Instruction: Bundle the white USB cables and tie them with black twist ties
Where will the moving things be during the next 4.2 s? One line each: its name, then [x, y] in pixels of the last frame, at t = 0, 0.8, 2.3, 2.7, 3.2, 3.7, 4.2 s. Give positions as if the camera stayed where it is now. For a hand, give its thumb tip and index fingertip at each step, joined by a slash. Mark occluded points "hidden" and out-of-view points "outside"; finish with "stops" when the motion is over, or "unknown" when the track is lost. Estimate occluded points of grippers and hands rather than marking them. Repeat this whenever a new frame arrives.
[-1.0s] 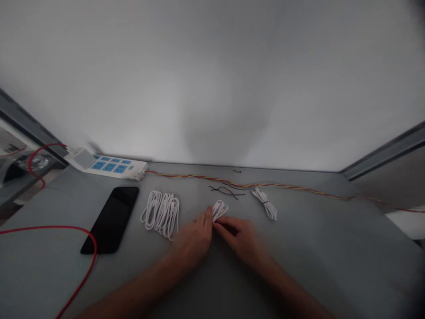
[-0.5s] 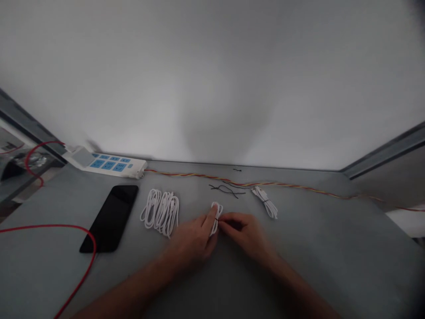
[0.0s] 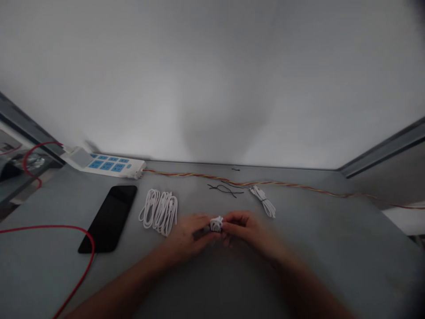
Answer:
white USB cable bundle with black twist tie: [216, 225] [212, 230] [254, 208] [260, 208] stops
loosely folded white USB cable: [169, 214] [169, 214] hidden hidden [196, 214] [194, 222] [205, 225]
left hand: [217, 234]/[222, 226] [212, 226]/[215, 210] [191, 212]/[189, 202] [195, 215]/[198, 204] [204, 225]/[207, 213] [183, 208]/[186, 203] [196, 217]/[195, 209]
right hand: [220, 225]/[218, 229] [217, 225]/[216, 229] [263, 204]/[263, 209] [268, 203]/[272, 210] [221, 218]/[218, 216] [210, 228]/[208, 225] [219, 222]/[216, 219]

